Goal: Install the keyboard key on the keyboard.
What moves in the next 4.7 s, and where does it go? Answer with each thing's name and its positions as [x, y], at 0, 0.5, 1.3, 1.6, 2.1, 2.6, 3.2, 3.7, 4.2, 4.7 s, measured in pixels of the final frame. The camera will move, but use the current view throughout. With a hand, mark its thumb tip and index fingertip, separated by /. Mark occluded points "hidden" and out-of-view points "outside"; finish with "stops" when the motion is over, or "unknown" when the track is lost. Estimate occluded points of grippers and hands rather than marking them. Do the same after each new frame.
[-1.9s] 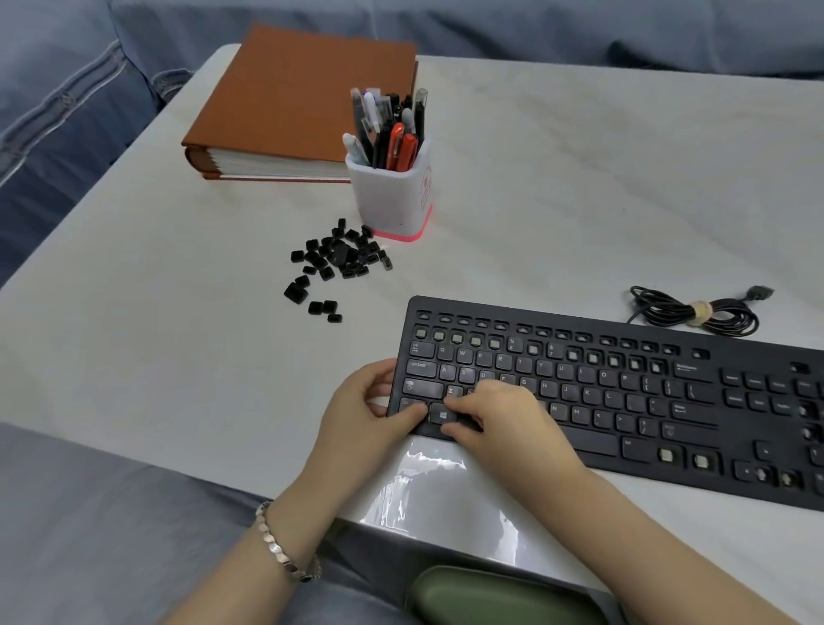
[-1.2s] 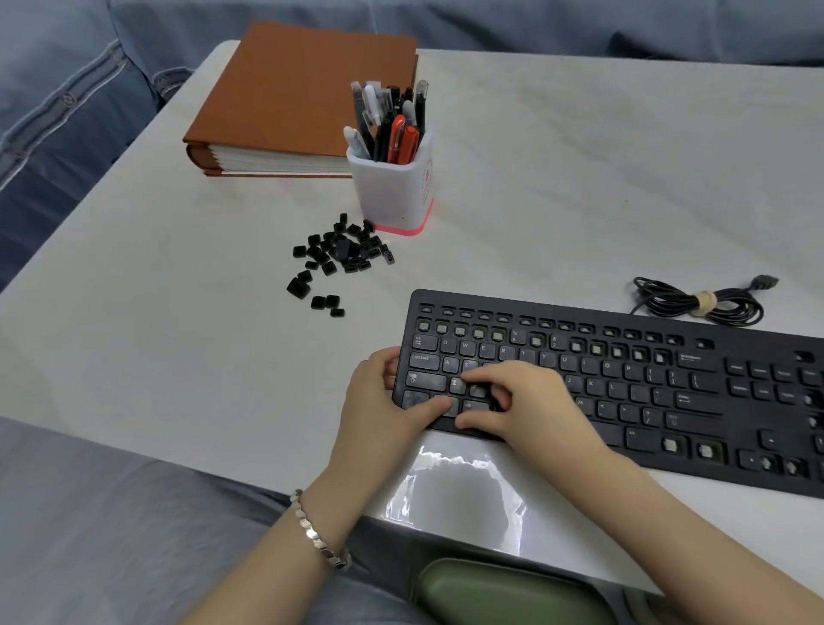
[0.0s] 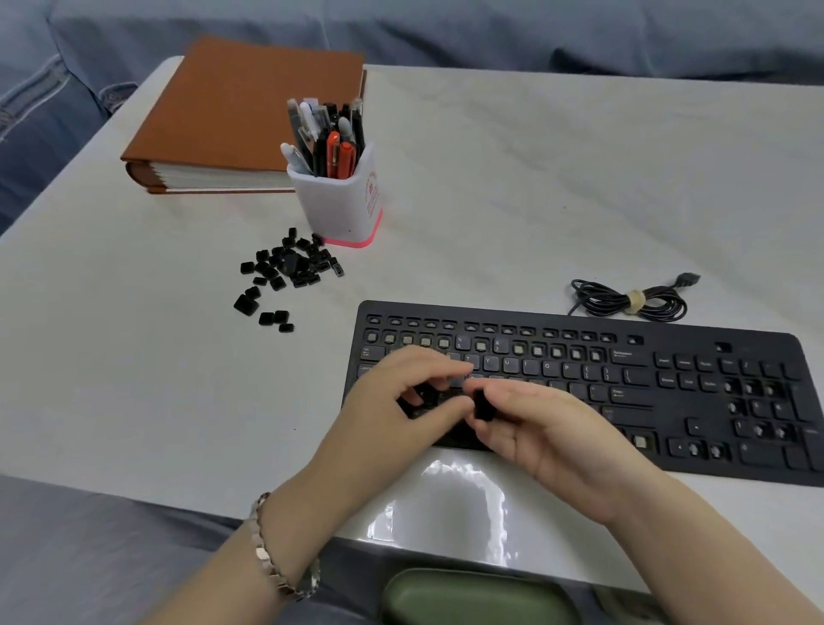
black arrow keycap: [483, 405] [481, 385] [574, 422] [703, 438] [735, 445] [703, 445] [705, 448] [697, 449] [697, 447] [703, 446]
left hand: [477, 399]/[485, 366] [486, 394]/[502, 371] [555, 424]/[589, 413] [569, 405]/[575, 386] [554, 406]/[539, 365] stops
right hand: [483, 393]/[454, 389] [491, 380]/[470, 374] [554, 443]/[561, 415] [687, 447]/[687, 424] [715, 454]/[724, 433] [713, 457]/[691, 425] [702, 450]/[694, 440] [692, 465]/[697, 451] [687, 467]/[691, 446] [688, 440]/[681, 420]

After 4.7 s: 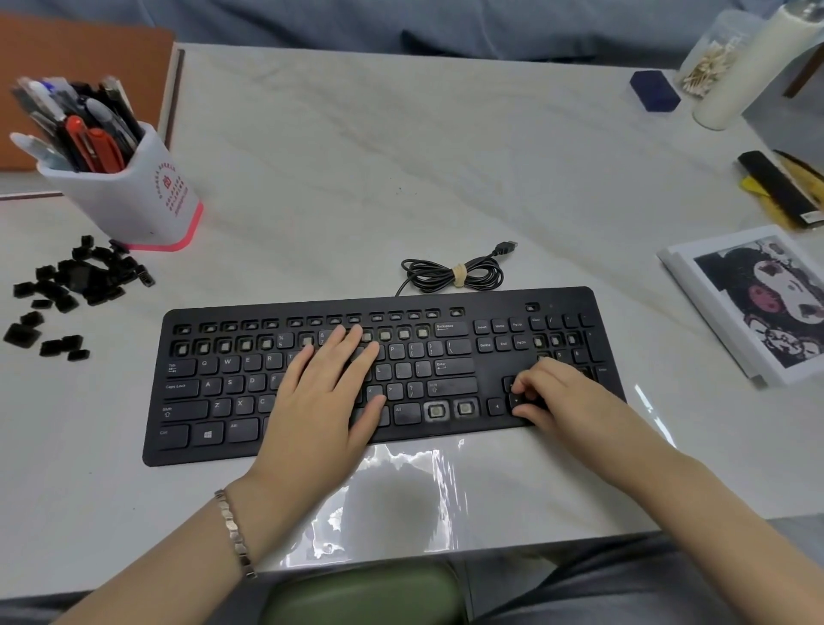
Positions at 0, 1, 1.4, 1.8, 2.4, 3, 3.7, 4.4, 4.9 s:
black numpad keycap: hidden hidden hidden [515, 373] [517, 380] [521, 371] [537, 395] [572, 346] [543, 338]
right hand: [506, 398]/[503, 379] [516, 412]/[511, 403] [532, 403]/[512, 385] [511, 386]/[498, 357] [537, 415]/[486, 371] [521, 365]/[502, 348] [537, 392]/[535, 384] [561, 352]/[562, 334] [538, 345]/[536, 321]

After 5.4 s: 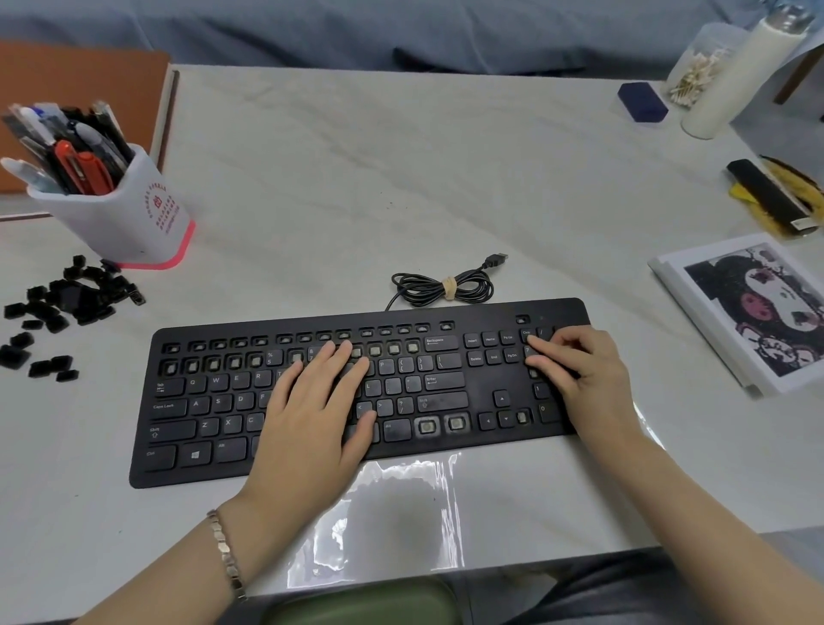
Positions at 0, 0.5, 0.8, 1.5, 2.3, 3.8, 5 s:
black number keycap: [60, 363] [60, 363] [60, 363] [60, 363] hidden outside [200, 385]
small black function keycap: [66, 376] [66, 376] [66, 376] [66, 376] hidden outside hidden
left hand: [368, 405]/[361, 365] [368, 403]/[361, 365] [373, 395]/[362, 364] [262, 369]/[276, 343] [53, 367]/[58, 366] outside [204, 375]/[218, 373]
right hand: [532, 352]/[531, 328] [540, 356]/[536, 335] [533, 370]/[534, 346] [401, 345]/[391, 336] [99, 347]/[89, 339] [116, 325]/[105, 321] [199, 396]/[185, 384]

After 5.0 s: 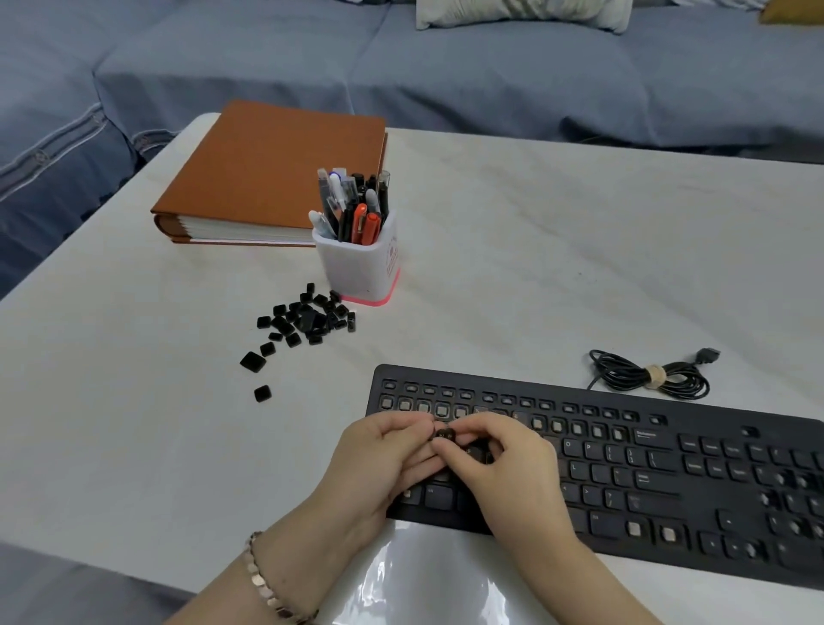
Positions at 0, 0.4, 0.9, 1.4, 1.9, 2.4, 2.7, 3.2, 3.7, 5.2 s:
black number keycap: [444, 436] [444, 441] [426, 399] [430, 403] [428, 402] [425, 406] [423, 405] hidden hidden [424, 407]
small black function keycap: hidden [432, 427] [351, 415] [355, 422] [358, 423] [363, 423] [369, 415] [413, 422] [492, 438] [413, 387]
left hand: [431, 422]/[439, 421] [427, 437]/[433, 434] [362, 423]/[354, 405] [371, 432]/[360, 408] [371, 431]/[362, 409] [373, 433]/[366, 413] [377, 427]/[373, 403] [431, 437]/[411, 418] [493, 451]/[498, 434] [390, 398]/[385, 362]
right hand: [430, 442]/[438, 433] [430, 450]/[424, 421] [418, 396]/[412, 376] [422, 403]/[416, 387] [418, 406]/[414, 390] [418, 395]/[415, 390] [432, 399]/[402, 406] [424, 422]/[417, 425] [492, 446]/[491, 432] [410, 381]/[407, 375]

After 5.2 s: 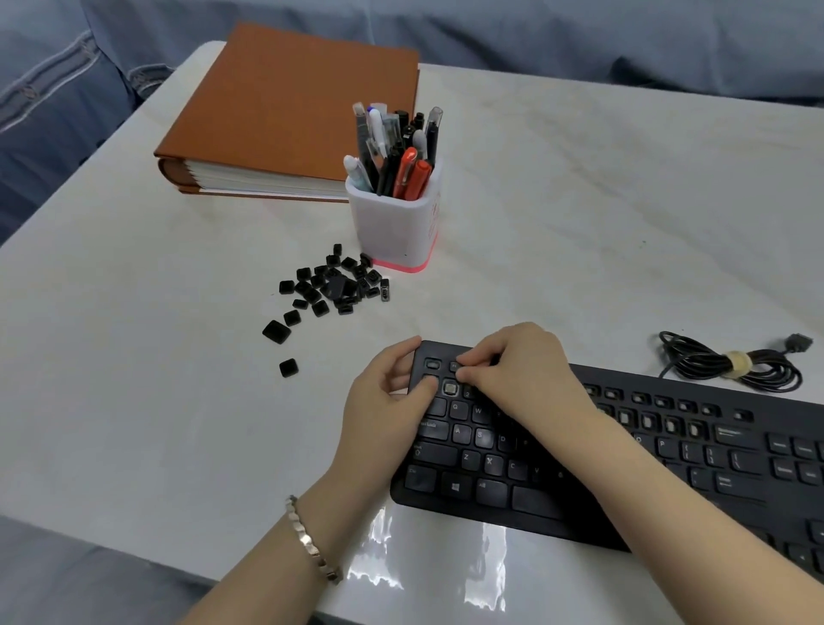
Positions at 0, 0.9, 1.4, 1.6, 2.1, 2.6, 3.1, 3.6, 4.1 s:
small black function keycap: [456, 366] [549, 377] [596, 398] [606, 406] [559, 398] [532, 350] [478, 364] stops
left hand: [432, 378]/[428, 339] [450, 354]/[433, 341] [438, 359]/[434, 332] [441, 360]/[436, 333] [439, 361]/[433, 333] [439, 362]/[434, 336] [440, 362]/[434, 335] [443, 360]/[432, 336] [467, 361]/[432, 333]
right hand: [455, 360]/[451, 353] [542, 382]/[537, 350] [612, 445]/[585, 388] [634, 459]/[597, 381] [562, 401]/[539, 387] [526, 356]/[523, 348] [480, 361]/[472, 347] [476, 364]/[468, 355] [474, 368]/[467, 353]

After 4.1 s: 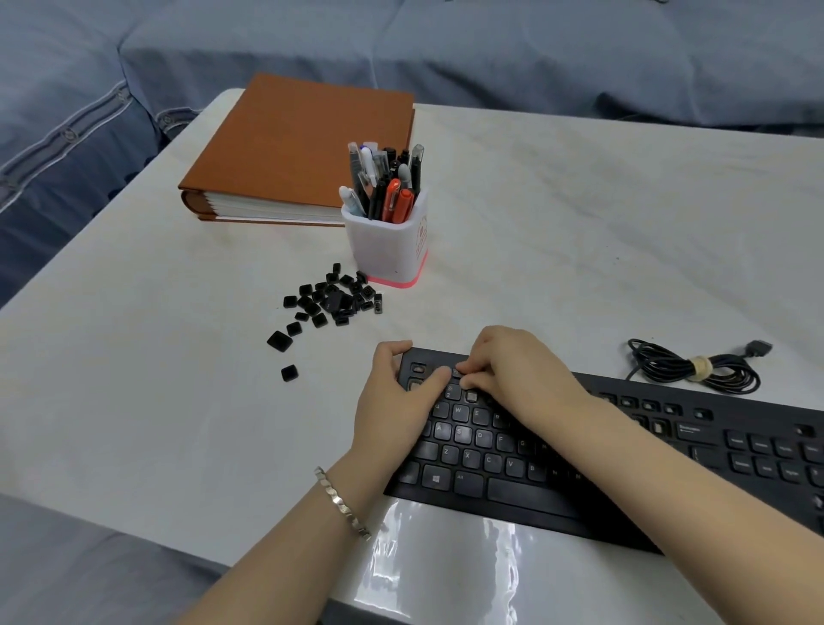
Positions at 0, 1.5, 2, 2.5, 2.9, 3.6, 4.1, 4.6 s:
square black keycap: [288, 372] [294, 382] [306, 372] [395, 375] [484, 397] [590, 438] [599, 446] [602, 444]
narrow black keycap: [379, 307] [376, 308] [384, 304] [441, 354] [494, 398] [703, 430] outside outside
left hand: [449, 365]/[418, 341] [283, 378]/[295, 390] [301, 369]/[308, 373] [394, 376]/[403, 357] [481, 396]/[492, 392] [597, 448]/[618, 439] [603, 458]/[618, 441] [607, 456]/[618, 438]
right hand: [456, 373]/[451, 360] [375, 318]/[367, 301] [392, 304]/[385, 303] [435, 368]/[429, 343] [485, 408]/[480, 388] [717, 454]/[719, 443] outside outside/[819, 410]

